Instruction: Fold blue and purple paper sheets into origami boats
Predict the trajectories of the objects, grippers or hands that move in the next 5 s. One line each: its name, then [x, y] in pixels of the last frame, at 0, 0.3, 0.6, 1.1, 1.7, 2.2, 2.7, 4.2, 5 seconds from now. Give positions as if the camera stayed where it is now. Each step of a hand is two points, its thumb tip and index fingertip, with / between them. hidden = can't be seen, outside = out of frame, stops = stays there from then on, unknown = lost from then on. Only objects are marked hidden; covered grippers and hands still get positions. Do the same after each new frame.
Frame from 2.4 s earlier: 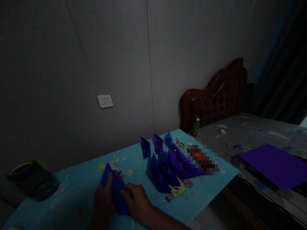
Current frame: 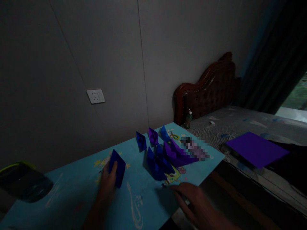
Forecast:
small dark blue paper boat: hidden hidden [132, 148] [132, 148] [132, 148] [133, 146] [134, 145] [138, 142] [138, 144]
right hand: [176, 192]/[167, 187] [176, 138]/[175, 137] [164, 135]/[165, 133] [158, 135]/[158, 136] [137, 140]/[139, 137] [138, 137]/[138, 133] [144, 139]/[146, 137] [194, 168]/[189, 160] [177, 168]/[172, 166]

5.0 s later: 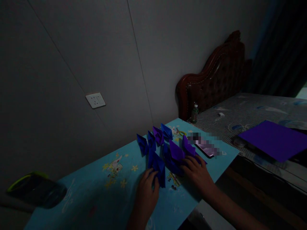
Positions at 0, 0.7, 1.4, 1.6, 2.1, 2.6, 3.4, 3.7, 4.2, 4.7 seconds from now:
large dark blue paper boat: [157, 167] [158, 176] [157, 175] [155, 174] stops
large dark blue paper boat: [171, 160] [167, 164] [168, 168] stops
large purple paper boat: [191, 150] [192, 151] [188, 148] [188, 147] [190, 150] [189, 150] [186, 152] stops
left hand: [156, 178]/[159, 172] [156, 187]/[161, 184] [152, 185]/[157, 181] [149, 179]/[153, 176] [166, 145]/[169, 142] [179, 139]/[177, 137] [175, 136]/[173, 138] [152, 129]/[151, 128] [143, 141]/[143, 140] [145, 139]/[145, 137]
right hand: [186, 168]/[180, 166] [179, 177]/[177, 175] [192, 163]/[188, 160] [190, 164]/[184, 162] [200, 167]/[200, 158] [204, 167]/[196, 162] [201, 170]/[189, 167] [202, 170]/[195, 161] [192, 165]/[190, 153] [196, 163]/[192, 153]

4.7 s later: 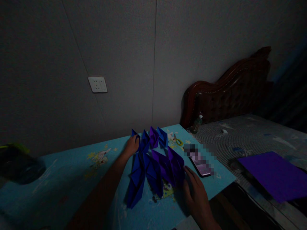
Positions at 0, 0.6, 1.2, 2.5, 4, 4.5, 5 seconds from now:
large dark blue paper boat: [136, 180] [136, 180] [136, 180] [126, 180] [93, 198] [90, 203] [99, 198]
left hand: [138, 138]/[139, 136] [112, 167]/[116, 162] [92, 206]/[94, 210] [94, 210]/[99, 200] [91, 204]/[86, 195] [89, 205]/[81, 203] [79, 211]/[80, 198]
right hand: [185, 180]/[183, 168] [120, 222]/[109, 229] [106, 225]/[98, 229] [130, 196]/[130, 189] [90, 214]/[97, 197] [90, 215]/[91, 196] [102, 201]/[107, 182]

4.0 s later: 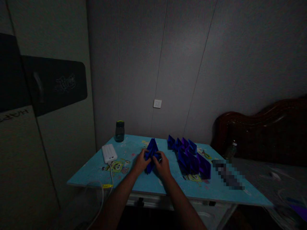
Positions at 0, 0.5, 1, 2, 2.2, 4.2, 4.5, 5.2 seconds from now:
large dark blue paper boat: [152, 155] [150, 157] [155, 156] [152, 155] [153, 154] [143, 152] [149, 151] [145, 154]
left hand: [150, 158]/[149, 152] [149, 159]/[147, 154] [148, 155]/[148, 151] [135, 148]/[136, 147] [134, 149]/[134, 149] unknown
right hand: [154, 158]/[156, 153] [153, 159]/[154, 151] [159, 156]/[161, 150] [173, 151]/[170, 153] [175, 151]/[172, 153] [141, 137]/[145, 139] [141, 137]/[144, 138] [148, 142]/[146, 139]

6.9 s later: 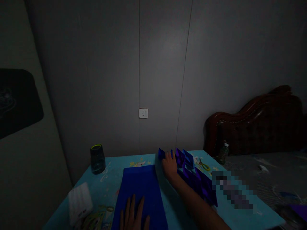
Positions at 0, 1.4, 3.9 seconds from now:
small dark blue paper boat: [163, 155] [167, 181] [148, 190]
left hand: [143, 212]/[142, 196] [146, 190]/[150, 178] [130, 157]/[135, 162]
right hand: [164, 163]/[162, 161] [158, 188]/[157, 180] [149, 162]/[148, 163]

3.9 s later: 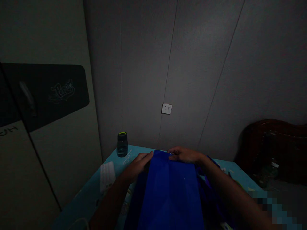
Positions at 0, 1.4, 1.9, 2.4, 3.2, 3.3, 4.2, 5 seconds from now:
small dark blue paper boat: [172, 192] [171, 178] [158, 193] [155, 197] [157, 187] stops
large dark blue paper boat: [207, 198] [207, 198] [207, 198] [207, 198] [207, 198] [207, 198] [178, 196] [174, 208]
left hand: [152, 151]/[156, 157] [144, 165]/[145, 164] unknown
right hand: [170, 160]/[168, 161] [193, 202]/[185, 210] [182, 215]/[181, 201] outside/[175, 227] [158, 191]/[156, 181] [164, 193]/[160, 186] outside/[177, 218] [186, 215]/[181, 197]

